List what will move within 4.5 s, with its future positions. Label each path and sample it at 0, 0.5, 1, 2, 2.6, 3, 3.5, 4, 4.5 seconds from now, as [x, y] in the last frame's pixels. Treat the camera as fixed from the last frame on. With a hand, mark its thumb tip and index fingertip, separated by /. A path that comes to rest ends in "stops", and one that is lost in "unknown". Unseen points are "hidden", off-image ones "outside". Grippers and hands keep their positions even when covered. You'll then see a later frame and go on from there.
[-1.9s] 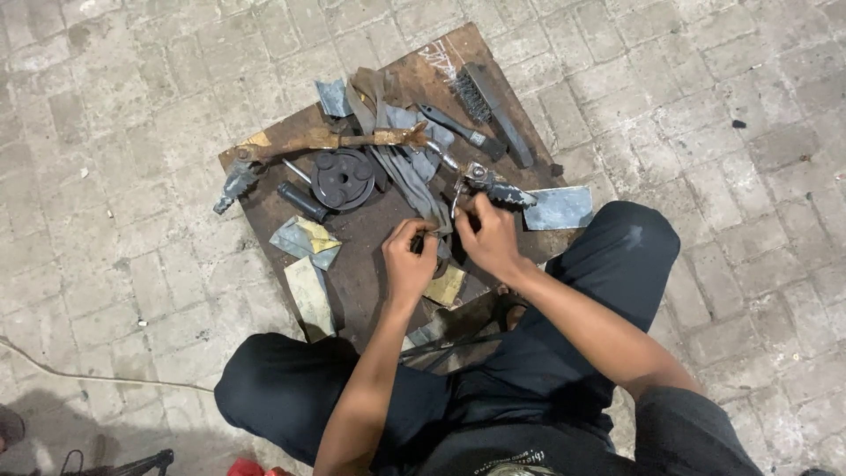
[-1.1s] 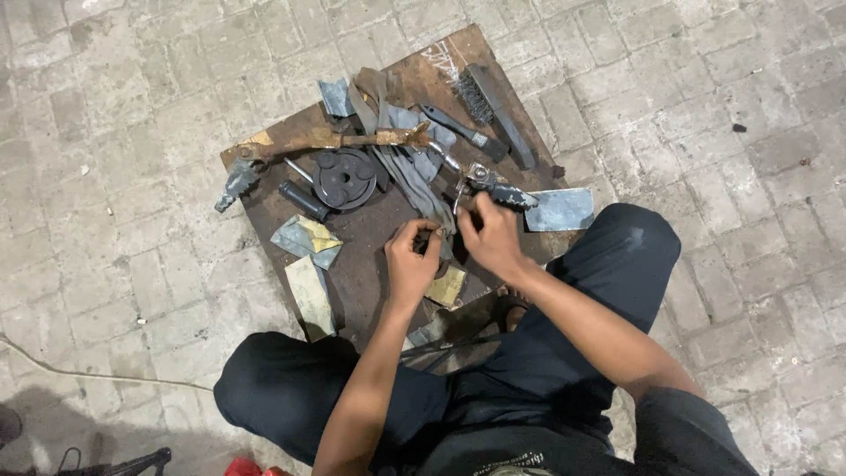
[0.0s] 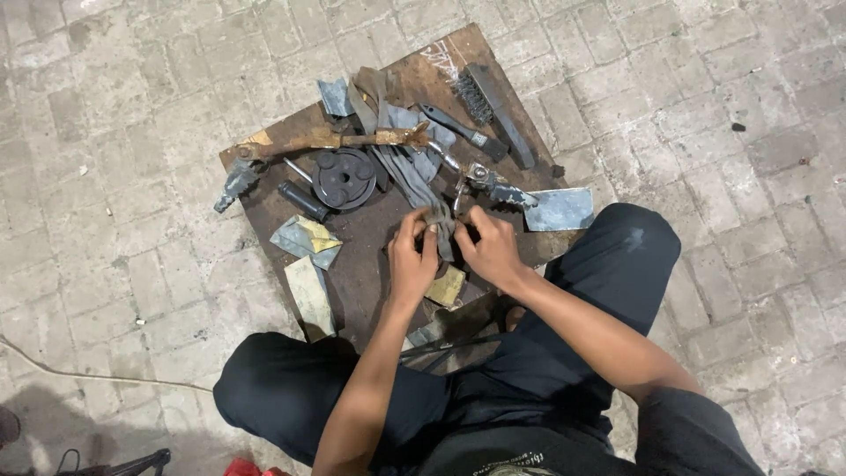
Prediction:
small dark sandpaper strip: [451, 225] [476, 203] [517, 169] [496, 184] [464, 226] [451, 226] [447, 228] stops
left hand: [428, 225]/[430, 208] [440, 221]/[447, 209] [458, 203]/[448, 198] [452, 229]/[447, 218] [457, 259]/[448, 230] [447, 229]/[448, 226] [427, 224]/[431, 219] [417, 230]/[436, 229] [432, 228]/[431, 229]
right hand: [462, 223]/[468, 229] [474, 204]/[480, 212] [514, 168]/[513, 175] [491, 173]/[502, 187] [467, 223]/[477, 233] [465, 220]/[476, 229] [465, 217]/[477, 225] [467, 205]/[474, 215] [461, 223]/[469, 232]

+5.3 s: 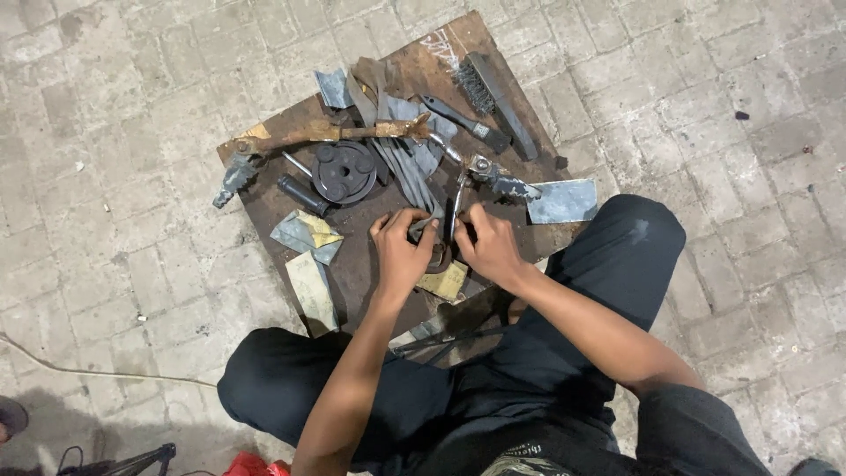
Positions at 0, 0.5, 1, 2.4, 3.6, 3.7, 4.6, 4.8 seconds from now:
small dark sandpaper strip: [446, 219] [463, 207] [476, 200] [511, 171] [454, 208] stops
left hand: [432, 220]/[431, 217] [427, 213]/[430, 213] [449, 204]/[456, 197] [426, 216]/[434, 206] [450, 229]/[452, 208] stops
right hand: [460, 220]/[471, 228] [458, 212]/[468, 217] [477, 199]/[486, 205] [509, 168]/[510, 179] [463, 201]/[470, 206] [463, 209]/[470, 217] [464, 203]/[468, 205] [464, 204]/[469, 207]

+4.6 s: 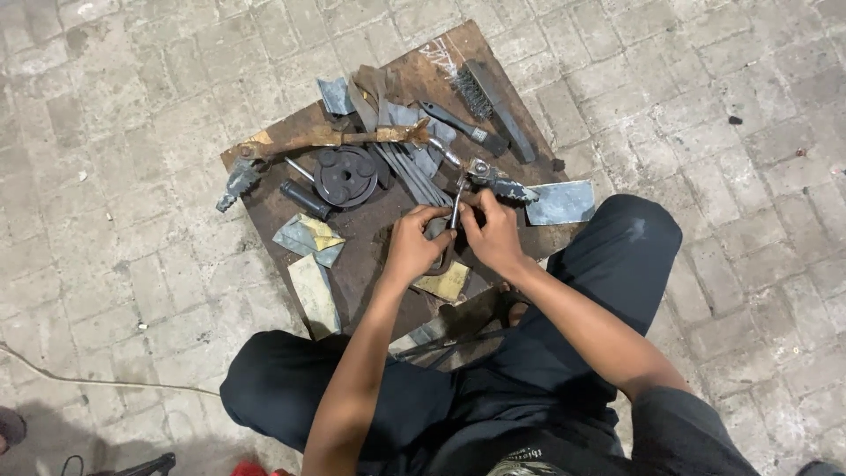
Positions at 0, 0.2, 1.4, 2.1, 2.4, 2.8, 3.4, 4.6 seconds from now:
small dark sandpaper strip: [455, 209] [454, 209] [452, 213] [451, 214] [453, 215] [453, 215] [455, 210] [519, 175]
left hand: [450, 233]/[450, 210] [450, 235]/[451, 212] [449, 236]/[451, 213] [449, 237]/[450, 213] [449, 236]/[451, 214] [449, 236]/[451, 214] [449, 235]/[452, 213] [445, 211]/[463, 202]
right hand: [463, 204]/[467, 206] [463, 205]/[468, 208] [461, 211]/[468, 215] [458, 213]/[465, 215] [456, 213]/[467, 213] [458, 213]/[468, 216] [457, 208]/[467, 209] [514, 173]/[513, 178]

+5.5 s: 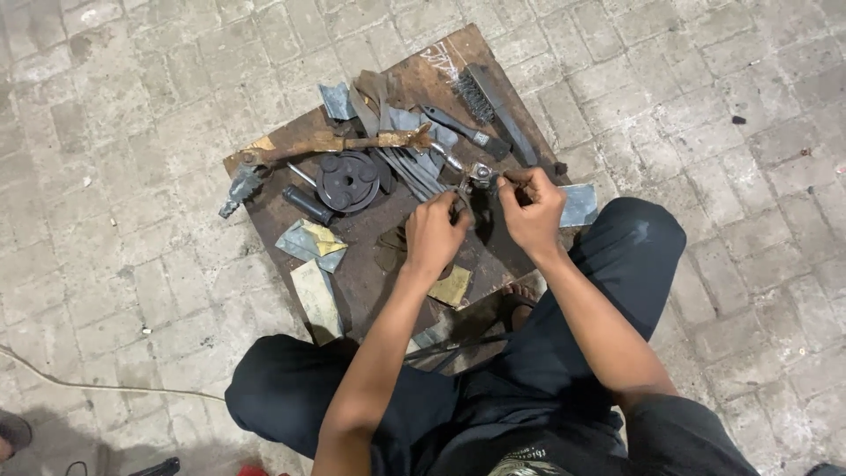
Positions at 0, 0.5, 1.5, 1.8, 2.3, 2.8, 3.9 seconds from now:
small dark sandpaper strip: [516, 176] [511, 178] [468, 217] [469, 212] [444, 227] stops
left hand: [461, 211]/[454, 200] [449, 208]/[454, 207] [401, 217]/[411, 220] [414, 221]/[423, 222] [425, 231]/[431, 223] stops
right hand: [508, 176]/[509, 177] [506, 176]/[506, 178] [461, 219]/[470, 223] [463, 215]/[477, 224] [463, 221]/[470, 231] [462, 222]/[467, 230] [459, 209]/[463, 216]

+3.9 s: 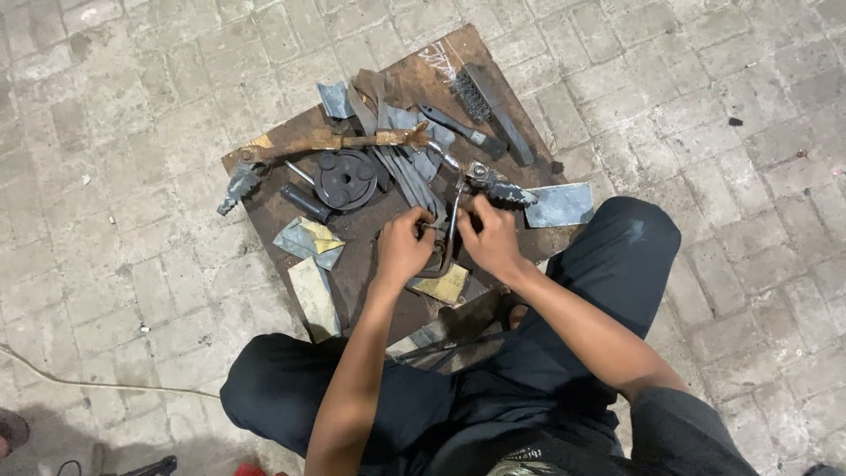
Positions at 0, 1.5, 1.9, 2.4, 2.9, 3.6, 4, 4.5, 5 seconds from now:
small dark sandpaper strip: [446, 222] [446, 225] [447, 223] [447, 223] [445, 227] [449, 221] [449, 220] [448, 217] [513, 191]
left hand: [428, 230]/[433, 224] [429, 234]/[434, 226] [429, 234]/[435, 227] [431, 235]/[435, 226] [430, 235]/[435, 226] [435, 234]/[437, 226] [434, 231]/[437, 224] [437, 227]/[437, 221] [458, 224]/[463, 215]
right hand: [460, 210]/[464, 217] [465, 214]/[471, 219] [461, 211]/[470, 212] [464, 209]/[470, 213] [459, 218]/[466, 222] [461, 210]/[467, 218] [459, 214]/[465, 218] [461, 206]/[464, 214] [505, 193]/[506, 197]

